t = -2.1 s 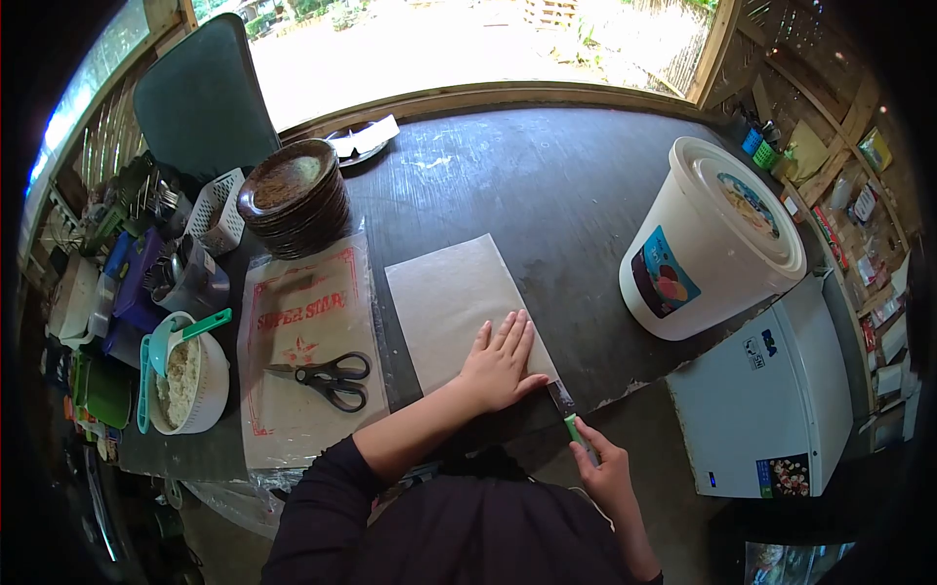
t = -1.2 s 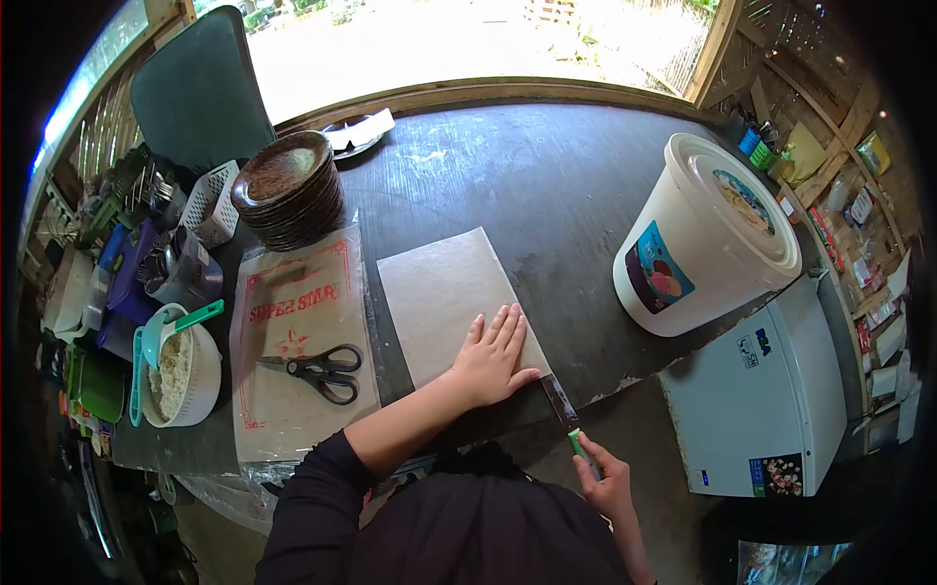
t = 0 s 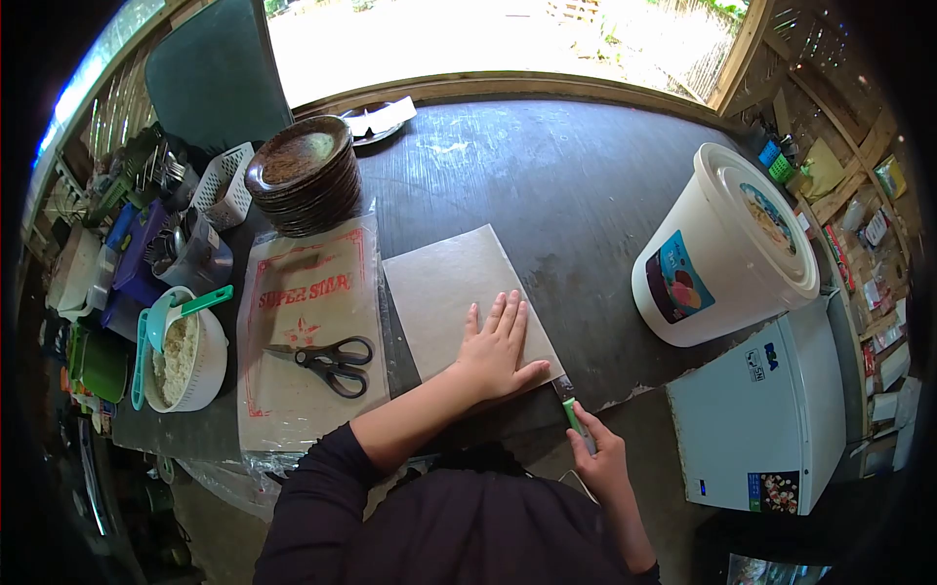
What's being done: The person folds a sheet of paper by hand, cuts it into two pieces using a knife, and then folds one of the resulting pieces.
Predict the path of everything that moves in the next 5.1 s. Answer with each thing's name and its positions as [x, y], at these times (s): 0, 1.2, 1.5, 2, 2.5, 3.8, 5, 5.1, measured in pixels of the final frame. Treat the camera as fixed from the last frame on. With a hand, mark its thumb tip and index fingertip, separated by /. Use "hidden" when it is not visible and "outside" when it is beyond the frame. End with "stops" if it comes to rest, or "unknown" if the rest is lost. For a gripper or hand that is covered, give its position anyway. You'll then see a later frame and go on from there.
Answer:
green-handled knife: [565, 392] [571, 409] [563, 406] [561, 400] [568, 402] [566, 408] [558, 434] [555, 433]
brown paper sheet: hidden [464, 309] [465, 322] hidden hidden [466, 327] [468, 346] [468, 348]
right hand: [572, 434]/[576, 408] [581, 455]/[586, 429] [564, 434]/[568, 406] [564, 427]/[568, 399] [576, 438]/[578, 411] [567, 424]/[569, 398] [557, 466]/[564, 435] [553, 466]/[561, 434]

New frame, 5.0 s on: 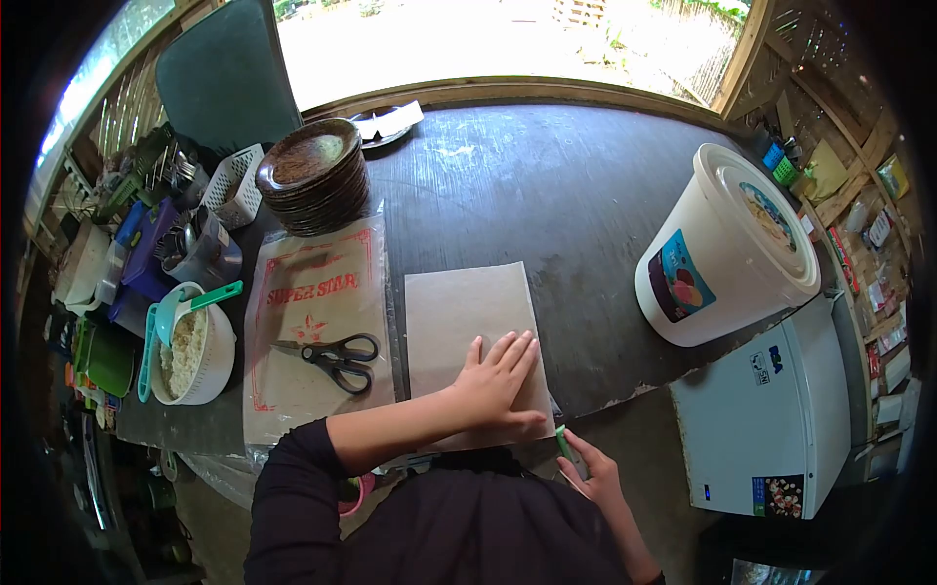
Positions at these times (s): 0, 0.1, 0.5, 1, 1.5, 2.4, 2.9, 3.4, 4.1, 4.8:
green-handled knife: [561, 431] [558, 430] [555, 430] [563, 430] [556, 423] [560, 425] [565, 430] [572, 422] [572, 423] [580, 421]
brown paper sheet: [473, 344] [473, 345] hidden hidden hidden [492, 347] [493, 352] [495, 357] [504, 364] [508, 375]
right hand: [559, 463]/[567, 433] [555, 463]/[564, 431] [554, 465]/[561, 433] [568, 476]/[575, 446] [558, 458]/[563, 428] [559, 457]/[568, 427] [563, 462]/[571, 435] [573, 468]/[583, 442] [570, 456]/[579, 430] [579, 464]/[588, 439]

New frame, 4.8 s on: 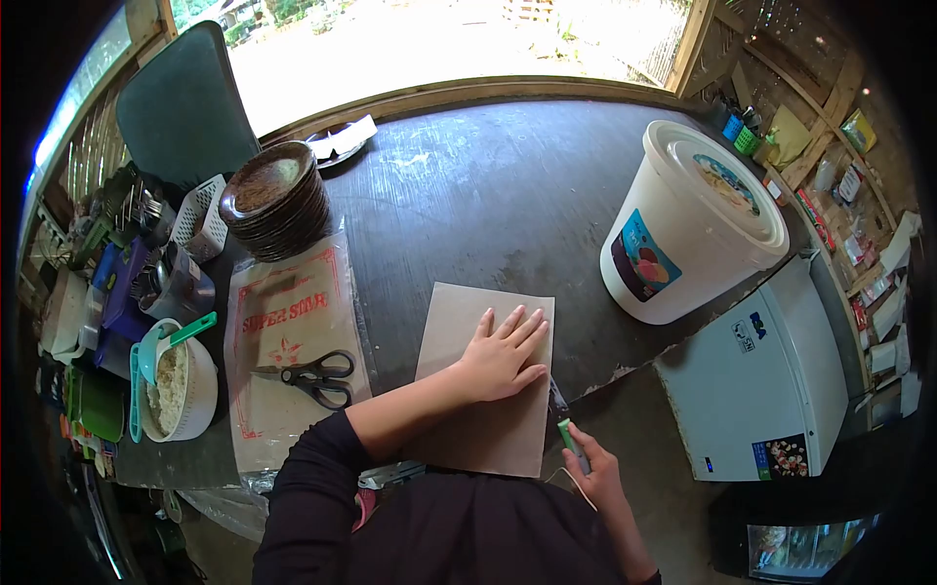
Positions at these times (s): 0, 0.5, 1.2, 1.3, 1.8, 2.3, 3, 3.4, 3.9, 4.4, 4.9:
green-handled knife: [561, 411] [564, 410] [563, 396] [564, 398] [571, 411] [566, 400] [567, 388] [582, 396] [577, 379] [624, 395] [594, 330]
right hand: [566, 454]/[571, 427] [567, 454]/[572, 429] [566, 435]/[572, 409] [568, 438]/[573, 412] [576, 457]/[583, 433] [566, 442]/[575, 416] [569, 430]/[576, 404] [584, 445]/[592, 422] [580, 430]/[587, 406] [622, 443]/[631, 421] [595, 382]/[608, 354]

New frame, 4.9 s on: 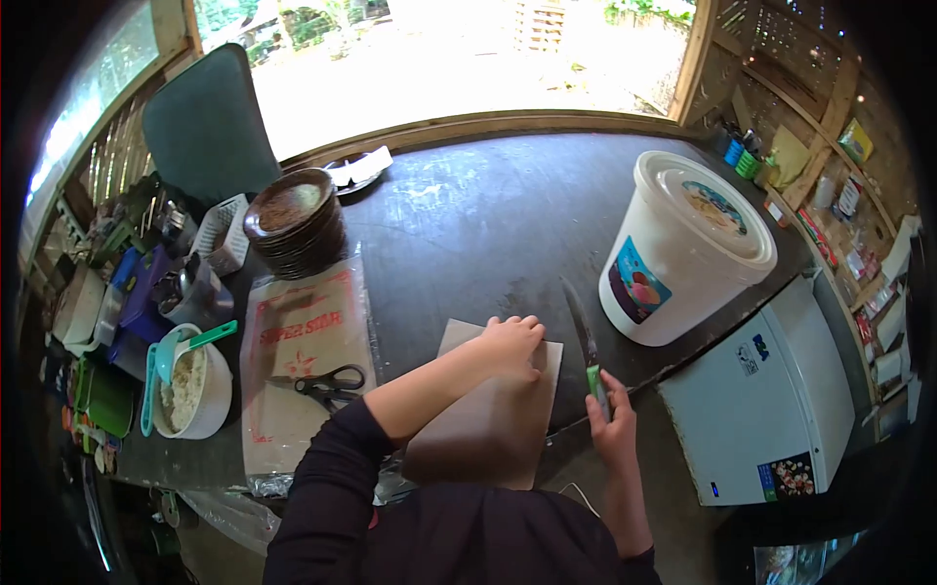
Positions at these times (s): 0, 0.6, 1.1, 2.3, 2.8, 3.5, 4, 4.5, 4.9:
green-handled knife: [589, 348] [556, 272] [550, 268] [553, 280] stops
brown paper sheet: [488, 405] [488, 399] [471, 390] [410, 323] [445, 307] [441, 320] [453, 331] [486, 338] [464, 323]
brown paper sheet: hidden hidden hidden hidden [355, 325] [294, 356] stops
left hand: [530, 374]/[538, 338] [534, 377]/[538, 343] [504, 334]/[501, 318] [349, 325]/[350, 337] [301, 329]/[312, 329] [249, 346]/[249, 348] [383, 313]/[385, 267] [432, 266]/[435, 242] [405, 294]/[405, 264]
right hand: [591, 398]/[604, 373] [564, 306]/[573, 291] [551, 292]/[559, 276] [449, 286]/[443, 284] [454, 278]/[448, 271] [473, 280]/[466, 272] [484, 288]/[457, 276] [495, 299]/[487, 284] [518, 289]/[503, 279]

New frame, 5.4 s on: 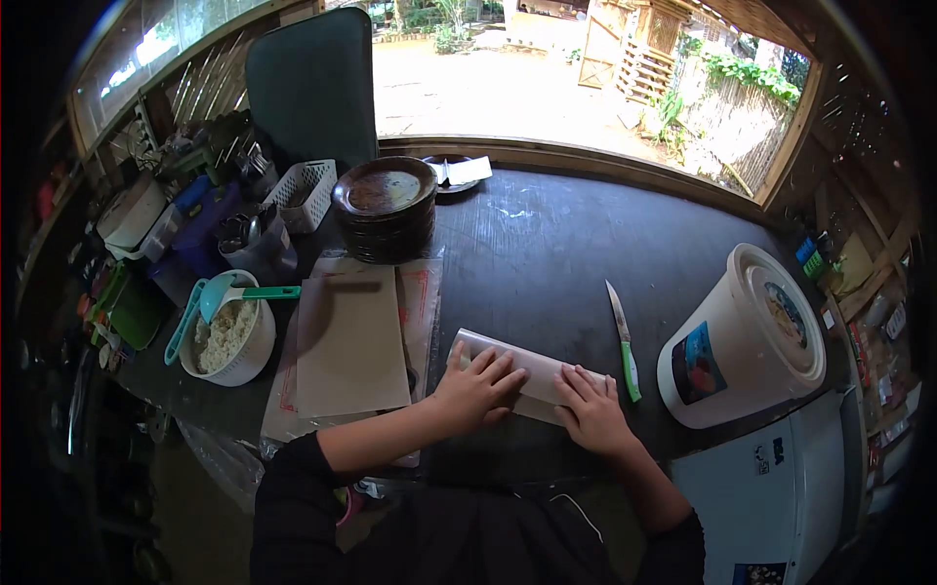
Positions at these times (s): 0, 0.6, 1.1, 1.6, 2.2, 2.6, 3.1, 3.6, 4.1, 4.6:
brown paper sheet: [533, 380] [528, 384] [526, 382] [524, 381] [519, 379] [515, 378] [515, 378] [516, 377] [525, 408] [526, 409]
left hand: [503, 413]/[522, 371] [511, 426]/[522, 381] [507, 434]/[523, 393] [509, 434]/[523, 393] [518, 475]/[524, 427] [525, 465]/[520, 420] [526, 463]/[518, 414] [526, 464]/[518, 411] [490, 421]/[482, 371] [493, 412]/[481, 364]
right hand: [568, 408]/[561, 379] [554, 433]/[553, 403] [556, 436]/[546, 417] [562, 429]/[547, 417] [554, 420]/[538, 407] [526, 406]/[514, 396] [524, 402]/[509, 380] [524, 394]/[513, 371] [522, 408]/[529, 385] unknown

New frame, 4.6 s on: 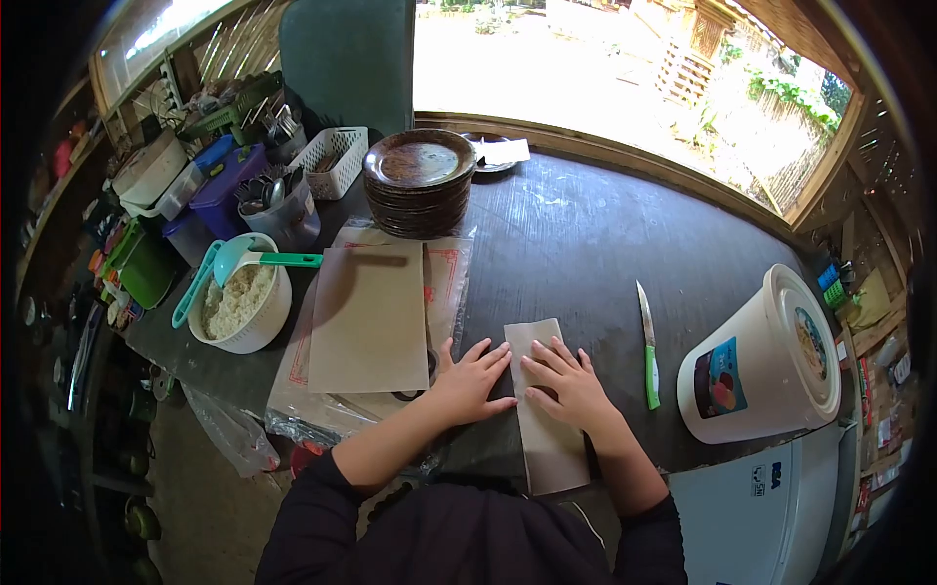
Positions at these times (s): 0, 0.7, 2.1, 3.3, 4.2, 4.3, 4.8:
brown paper sheet: [546, 405] [540, 397] [533, 377] stops
left hand: [513, 404]/[505, 354] [520, 399]/[502, 341] [514, 438]/[511, 347] [506, 413]/[506, 339] [506, 385]/[505, 341] [505, 384]/[506, 340] [511, 413]/[514, 341]

